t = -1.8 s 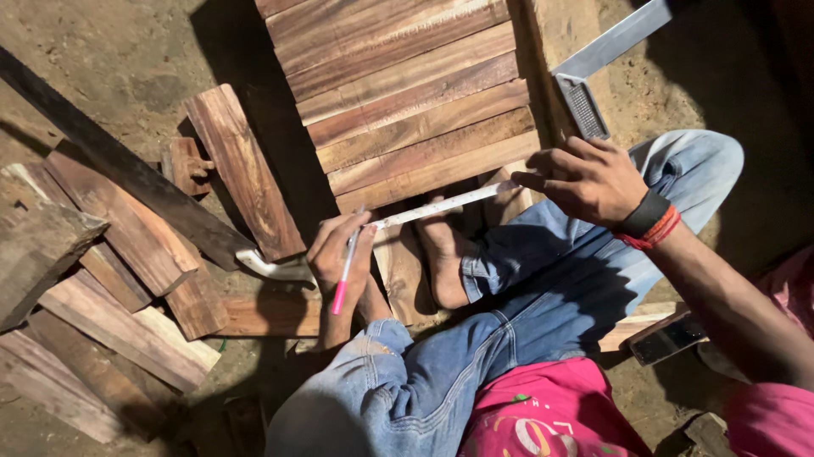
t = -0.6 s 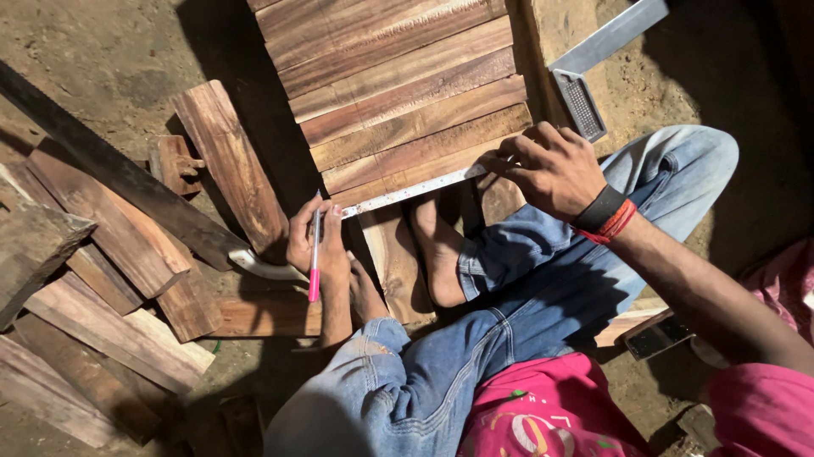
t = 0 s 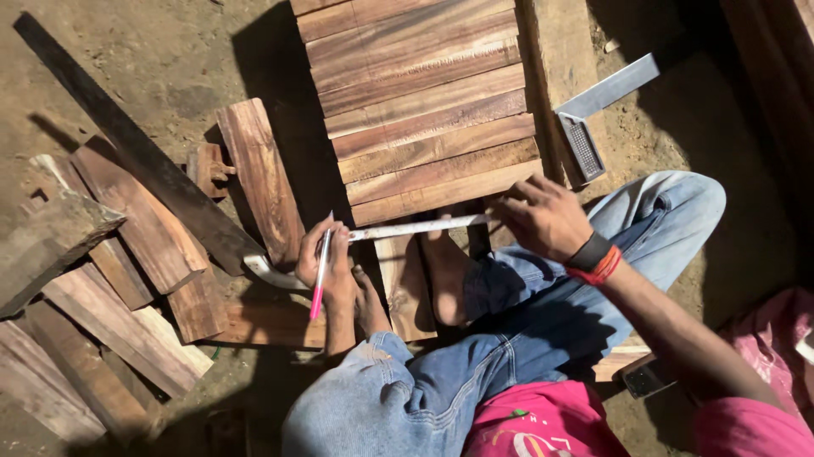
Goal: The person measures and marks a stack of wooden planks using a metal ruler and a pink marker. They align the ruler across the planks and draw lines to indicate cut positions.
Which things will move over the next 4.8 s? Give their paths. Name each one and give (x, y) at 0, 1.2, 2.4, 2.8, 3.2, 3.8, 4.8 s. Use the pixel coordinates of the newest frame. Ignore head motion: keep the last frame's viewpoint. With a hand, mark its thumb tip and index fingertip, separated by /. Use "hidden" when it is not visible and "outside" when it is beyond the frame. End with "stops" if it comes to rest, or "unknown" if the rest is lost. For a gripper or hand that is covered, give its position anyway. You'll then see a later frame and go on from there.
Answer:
tape measure with white blade: (422, 226) (366, 243) (437, 206) (443, 205) stops
pen with pink cap: (322, 272) (314, 259) (317, 246) (322, 245) (323, 243) stops
left hand: (341, 232)/(329, 222) (351, 241)/(352, 245) (341, 227)/(342, 232) (353, 225)/(345, 234) (353, 224)/(346, 233) (348, 224)/(345, 228) (352, 221)/(350, 225)
right hand: (499, 218)/(493, 206) (456, 242)/(463, 233) (577, 180)/(574, 173) (582, 172)/(582, 166) stops

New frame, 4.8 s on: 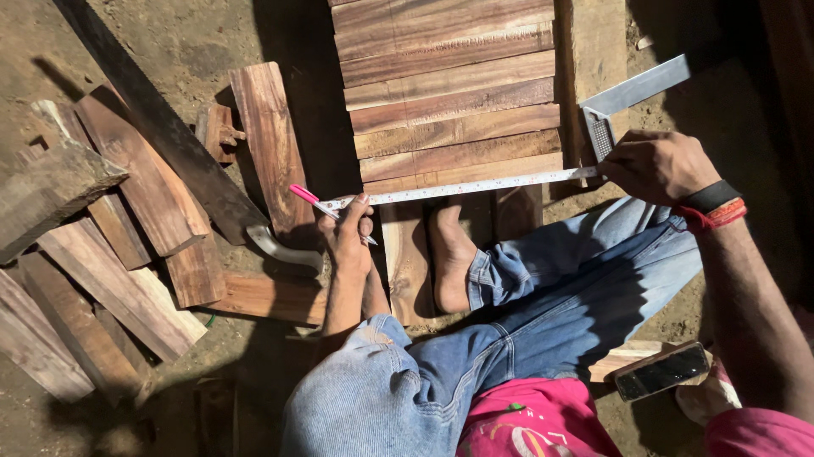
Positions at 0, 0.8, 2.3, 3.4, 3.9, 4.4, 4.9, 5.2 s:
tape measure with white blade: (458, 188) (454, 189) (447, 190) (444, 190) (437, 188) (444, 187) stops
pen with pink cap: (332, 213) (331, 212) (329, 211) (332, 212) (329, 227) (407, 193) (441, 182) (445, 183)
left hand: (362, 199)/(359, 203) (362, 198)/(360, 203) (361, 198)/(357, 201) (359, 195)/(356, 200) (328, 212)/(351, 220) (448, 189)/(446, 181) (478, 181)/(478, 173) (482, 179)/(480, 172)
right hand: (608, 167)/(607, 159) (602, 176)/(589, 161) (564, 173)/(566, 159) (558, 172)/(562, 157) stops

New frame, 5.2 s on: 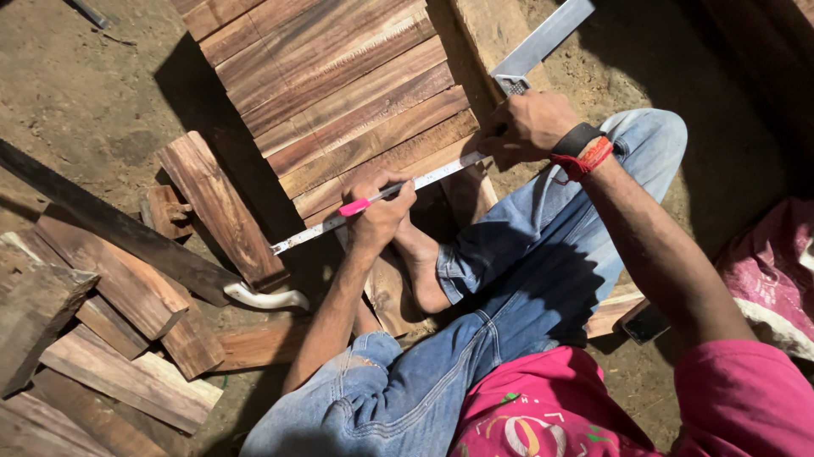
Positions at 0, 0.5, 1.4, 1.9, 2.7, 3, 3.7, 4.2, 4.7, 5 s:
pen with pink cap: (376, 197) (376, 197) (377, 197) (287, 209) (300, 241) (299, 258) (310, 267) (285, 280) (325, 261) (325, 258)
left hand: (410, 182)/(407, 176) (409, 182)/(408, 174) (409, 181)/(407, 176) (315, 176)/(317, 167) (322, 216)/(302, 202) (320, 231)/(299, 221) (321, 232)/(307, 224) (300, 245)/(283, 237) (340, 239)/(326, 228) (339, 231)/(329, 221)

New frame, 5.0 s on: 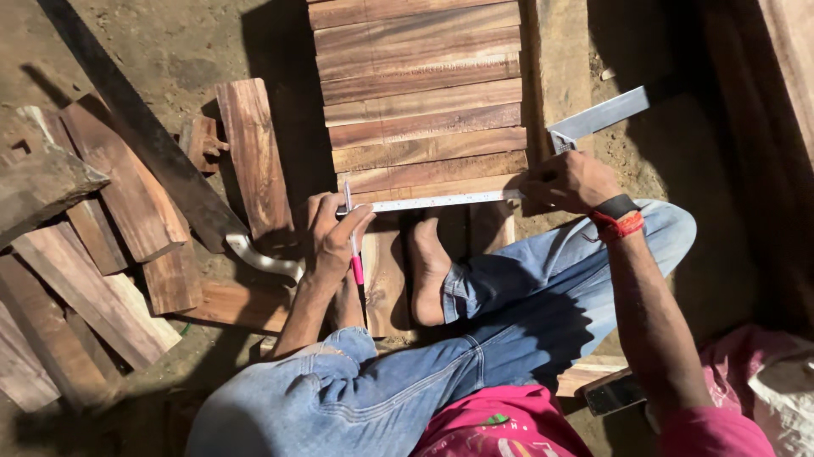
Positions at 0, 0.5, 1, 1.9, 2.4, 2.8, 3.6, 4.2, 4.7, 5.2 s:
tape measure with white blade: (430, 202) (430, 201) (431, 202) (426, 202) (436, 219) (459, 220) (464, 204) (463, 198) stops
pen with pink cap: (352, 237) (352, 236) (353, 235) (334, 232) (306, 245) (359, 247) (372, 237) (371, 229) stops
left hand: (372, 217)/(370, 205) (372, 218)/(368, 208) (380, 220)/(369, 208) (349, 204)/(344, 195) (334, 221)/(323, 209) (386, 225)/(376, 211) (390, 211)/(383, 199) (390, 204)/(383, 190) stops
right hand: (526, 189)/(532, 182) (527, 188)/(532, 179) (527, 188)/(530, 179) (527, 188)/(530, 176) (557, 202)/(555, 192) (543, 208)/(551, 200) (552, 197)/(551, 189) (549, 188)/(553, 183) (548, 186)/(554, 181) (545, 182)/(553, 177)

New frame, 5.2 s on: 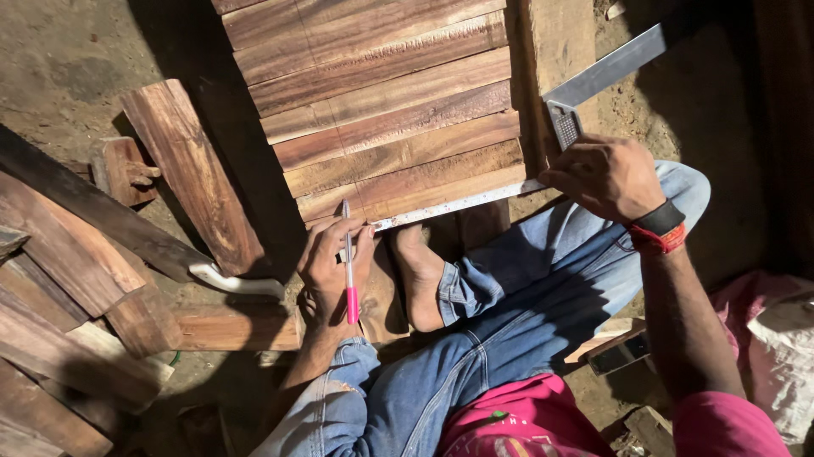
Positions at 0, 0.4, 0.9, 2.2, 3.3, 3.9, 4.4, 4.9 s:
tape measure with white blade: (448, 208) (447, 208) (439, 227) (383, 227) (392, 223) stops
pen with pink cap: (350, 264) (349, 264) (337, 284) (335, 283) (327, 277) stops
left hand: (368, 227)/(356, 219) (367, 228)/(355, 220) (362, 250)/(345, 239) (351, 255)/(341, 247) (342, 250)/(334, 241) stops
right hand: (546, 179)/(554, 171) (543, 181)/(550, 174) (535, 201)/(534, 189) (518, 185)/(534, 168) (528, 183)/(539, 166) (532, 177)/(541, 166) (529, 179)/(533, 166) (525, 178)/(530, 165)

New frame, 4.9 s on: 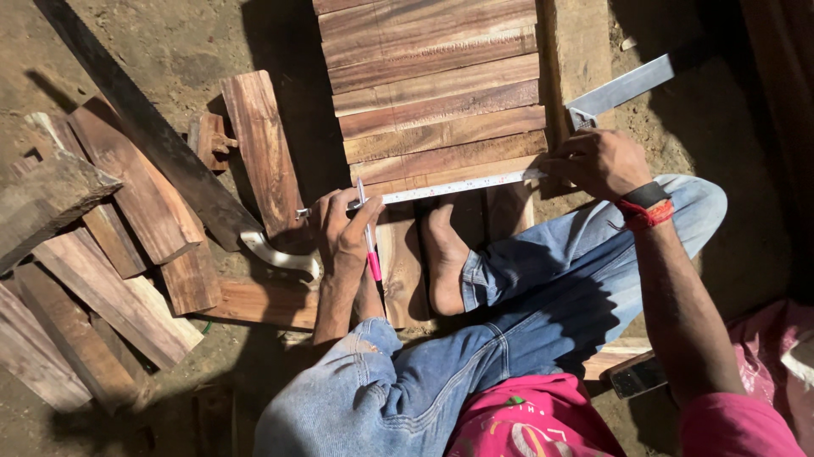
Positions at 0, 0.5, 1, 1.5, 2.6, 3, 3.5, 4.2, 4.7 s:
pen with pink cap: (369, 232) (368, 231) (371, 231) (431, 195) (436, 189) stops
left hand: (381, 209)/(379, 198) (382, 209)/(379, 197) (387, 208)/(383, 196) (470, 186)/(470, 178) (470, 180)/(468, 174) stops

